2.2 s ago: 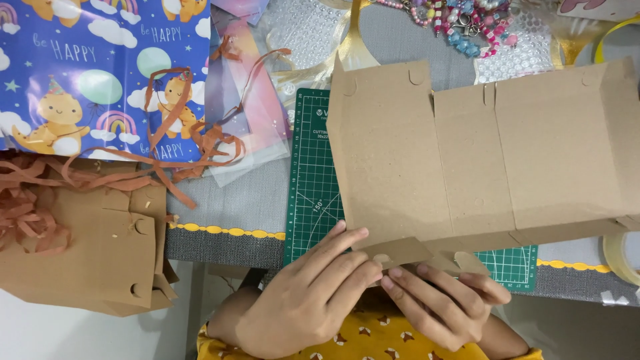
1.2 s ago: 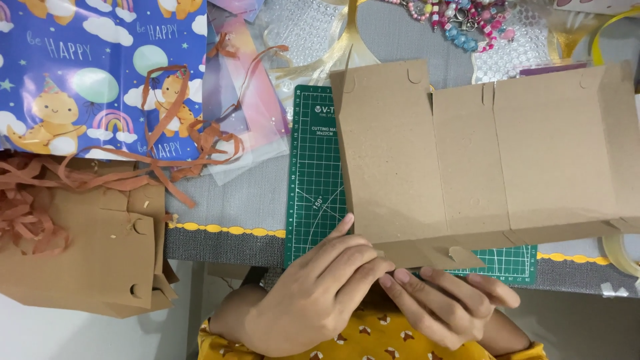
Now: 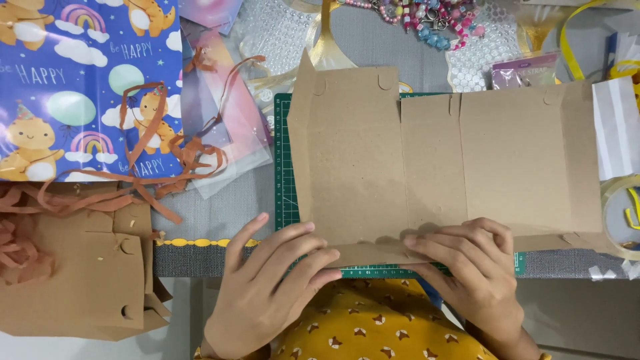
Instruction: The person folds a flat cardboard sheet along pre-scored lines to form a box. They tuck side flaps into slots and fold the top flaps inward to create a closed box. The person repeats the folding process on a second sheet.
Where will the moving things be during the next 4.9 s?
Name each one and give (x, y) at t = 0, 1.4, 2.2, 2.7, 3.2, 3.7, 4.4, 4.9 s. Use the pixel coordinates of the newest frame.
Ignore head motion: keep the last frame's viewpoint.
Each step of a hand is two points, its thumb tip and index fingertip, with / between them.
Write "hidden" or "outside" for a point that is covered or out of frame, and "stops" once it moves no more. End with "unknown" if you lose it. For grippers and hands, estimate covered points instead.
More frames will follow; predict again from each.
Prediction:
brown cardboard box sheet: (440, 167) (423, 170) (414, 166) (409, 171) (407, 169) (403, 169) stops
left hand: (341, 267)/(329, 258) (404, 265)/(395, 257) (373, 278)/(372, 291) (401, 273)/(409, 257) (411, 268)/(407, 264) (405, 260)/(398, 261) (402, 258)/(386, 269) (399, 254)/(392, 271)
right hand: (406, 254)/(415, 241) (458, 247)/(455, 258) (482, 224)/(478, 232) (446, 247)/(426, 255) (447, 257)/(428, 258) (436, 265)/(422, 262) (464, 326)/(454, 275) (437, 288)/(423, 283)

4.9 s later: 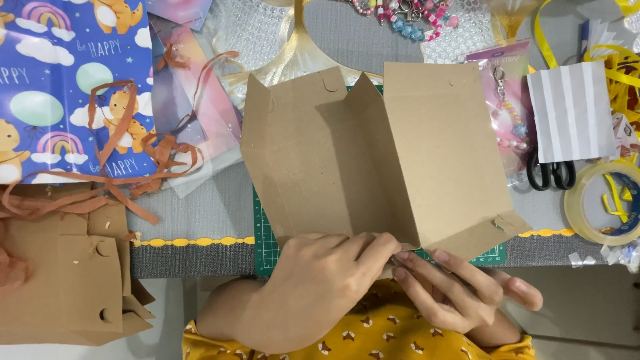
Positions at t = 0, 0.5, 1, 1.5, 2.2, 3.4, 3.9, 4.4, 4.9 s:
left hand: (378, 244)/(371, 261) (394, 246)/(380, 258) (391, 244)/(377, 256) (393, 250)/(387, 253) (400, 249)/(385, 253) (404, 267)/(383, 254) (375, 253)/(376, 264) (408, 245)/(380, 260) (394, 241)/(374, 258)
right hand: (417, 277)/(404, 273) (406, 278)/(404, 274) (421, 292)/(406, 275) (412, 281)/(407, 270) (406, 266)/(413, 262) (403, 247)/(417, 251) (404, 256)/(422, 253) (411, 250)/(420, 261) (396, 252)/(424, 255)

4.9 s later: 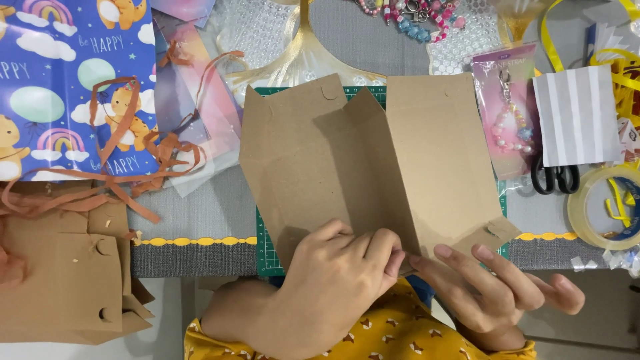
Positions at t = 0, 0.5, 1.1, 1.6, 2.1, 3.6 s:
brown cardboard box sheet: (380, 172) (372, 175) (376, 181) (382, 201) (382, 192) (382, 144)
left hand: (398, 244)/(378, 261) (406, 283)/(387, 260) (409, 291)/(379, 279) (217, 241)/(252, 213) (294, 214)/(306, 223) (305, 196)/(338, 179)
right hand: (400, 255)/(428, 258) (396, 260)/(417, 256) (411, 258)/(407, 271) (483, 176)/(463, 190) (412, 289)/(399, 296) (493, 237)/(469, 249)

